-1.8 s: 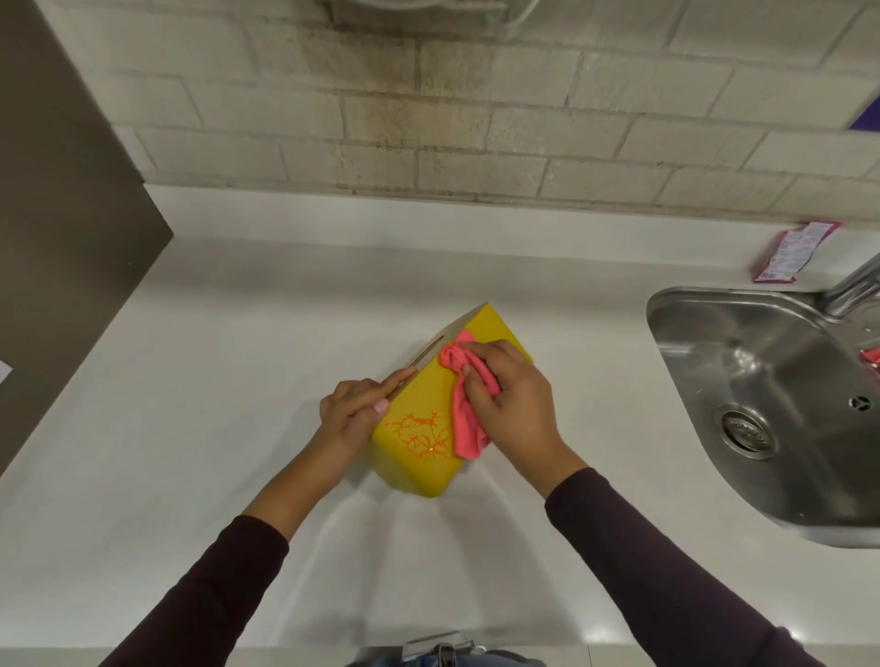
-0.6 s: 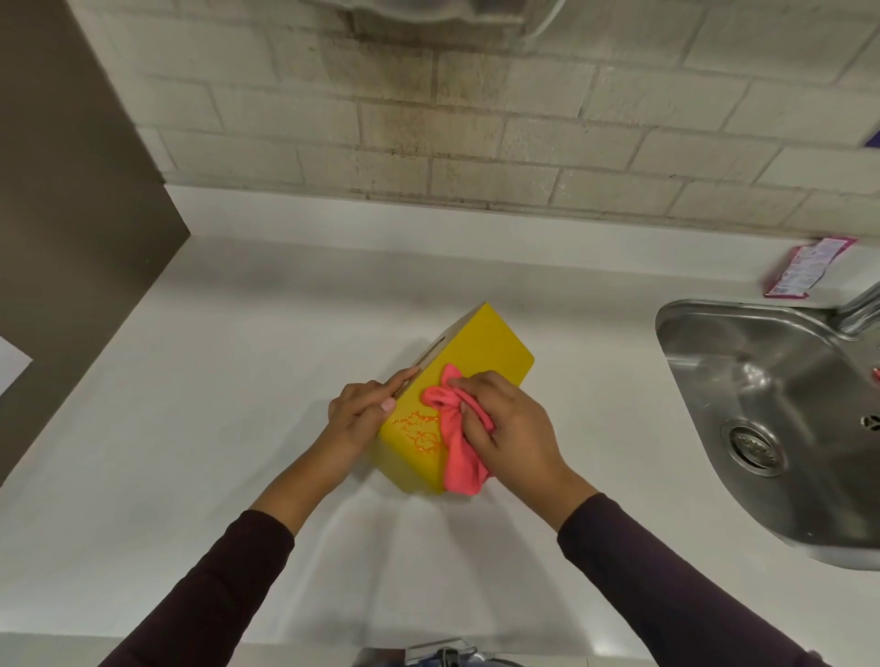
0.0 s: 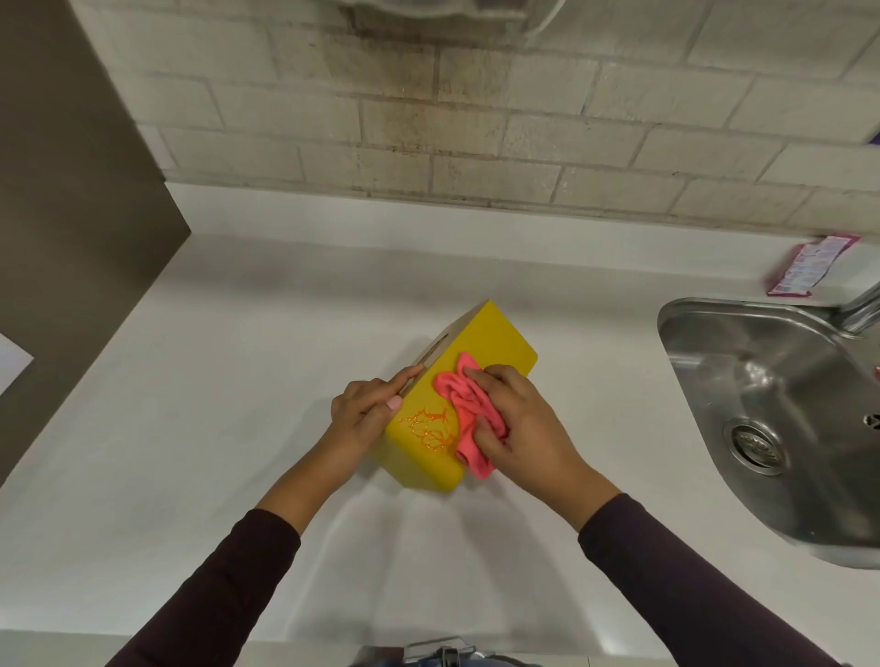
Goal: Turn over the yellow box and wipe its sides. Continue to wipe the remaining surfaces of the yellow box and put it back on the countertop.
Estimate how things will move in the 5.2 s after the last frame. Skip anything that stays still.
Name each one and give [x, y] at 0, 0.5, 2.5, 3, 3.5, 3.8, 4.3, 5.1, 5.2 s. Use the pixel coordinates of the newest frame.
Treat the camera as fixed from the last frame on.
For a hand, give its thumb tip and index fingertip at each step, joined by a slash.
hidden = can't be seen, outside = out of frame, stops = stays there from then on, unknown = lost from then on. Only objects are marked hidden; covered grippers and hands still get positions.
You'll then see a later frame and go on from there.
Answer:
yellow tissue box: [450, 396] [451, 394] [455, 386] [451, 386] [447, 386] [453, 388] [448, 380] [437, 374] [435, 373]
pink cleaning cloth: [470, 411] [449, 427] [409, 445] [406, 455] [418, 472] [444, 489] [496, 449] [467, 483] [509, 453]
left hand: [394, 391]/[419, 363] [395, 391]/[420, 359] [391, 413]/[390, 389] [395, 387]/[418, 350] [446, 355]/[423, 352] [477, 351]/[454, 362] [469, 338]/[455, 348] [442, 324]/[438, 337] [439, 325]/[444, 331]
right hand: [472, 416]/[465, 365] [458, 425]/[439, 380] [414, 427]/[403, 397] [409, 442]/[388, 414] [420, 462]/[394, 444] [441, 496]/[426, 473] [509, 410]/[516, 382] [485, 454]/[461, 440] [529, 414]/[522, 392]

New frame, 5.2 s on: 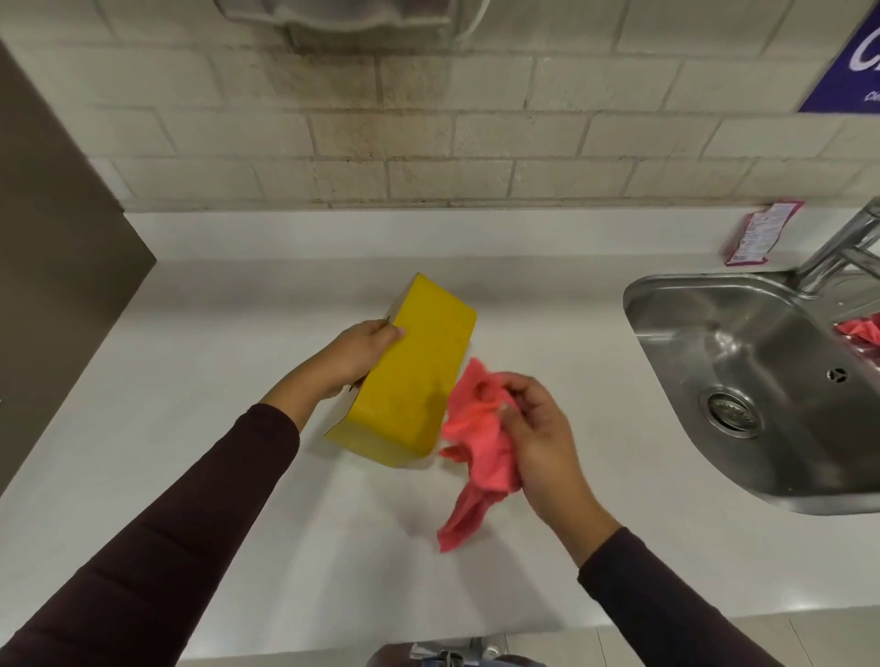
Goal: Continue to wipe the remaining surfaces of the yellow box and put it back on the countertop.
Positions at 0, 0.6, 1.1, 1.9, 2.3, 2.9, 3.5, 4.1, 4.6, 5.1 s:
yellow tissue box: [406, 371] [414, 363] [402, 362] [374, 365] [371, 370] [371, 371] [363, 366] [367, 365] [371, 365] [382, 363]
pink cleaning cloth: [478, 440] [531, 385] [511, 367] [401, 339] [407, 313] [398, 291] [376, 303] [368, 317] [384, 321] [420, 318]
left hand: [404, 324]/[411, 330] [379, 401]/[400, 359] [417, 364]/[392, 356] [346, 337]/[357, 345] [348, 340]/[357, 345] [341, 337]/[354, 342] [335, 329]/[354, 337] [332, 327]/[351, 334] [333, 328]/[350, 336] [345, 331]/[358, 341]
right hand: [494, 400]/[486, 380] [549, 380]/[550, 356] [510, 364]/[519, 350] [405, 340]/[406, 309] [430, 328]/[406, 284] [413, 317]/[395, 281] [392, 326]/[368, 285] [385, 334]/[361, 301] [396, 321]/[378, 282] [430, 309]/[414, 273]

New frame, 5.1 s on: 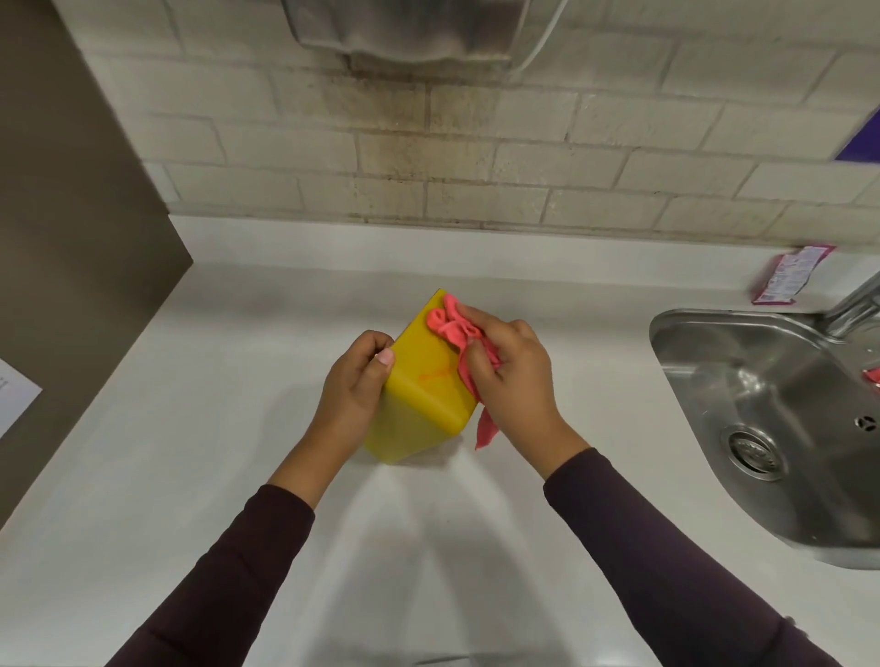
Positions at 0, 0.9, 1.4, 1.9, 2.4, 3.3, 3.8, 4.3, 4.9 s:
yellow tissue box: [421, 382] [427, 378] [425, 387] [416, 398] [442, 420] [448, 388] [414, 400] [406, 395] [406, 395]
pink cleaning cloth: [461, 341] [463, 434] [570, 403] [495, 360] [547, 444] [591, 474] [584, 476] [784, 441] [699, 535]
left hand: [389, 349]/[396, 359] [384, 345]/[398, 360] [373, 352]/[397, 363] [369, 358]/[394, 368] [403, 392]/[416, 386] [542, 425]/[486, 371] [499, 423]/[467, 361] [690, 439]/[701, 409] [686, 521]/[704, 503]
right hand: [472, 333]/[458, 296] [470, 425]/[439, 420] [574, 343]/[566, 334] [499, 316]/[483, 309] [548, 394]/[526, 401] [614, 426]/[594, 408] [608, 478]/[605, 414] [766, 417]/[850, 416] [688, 560]/[702, 511]

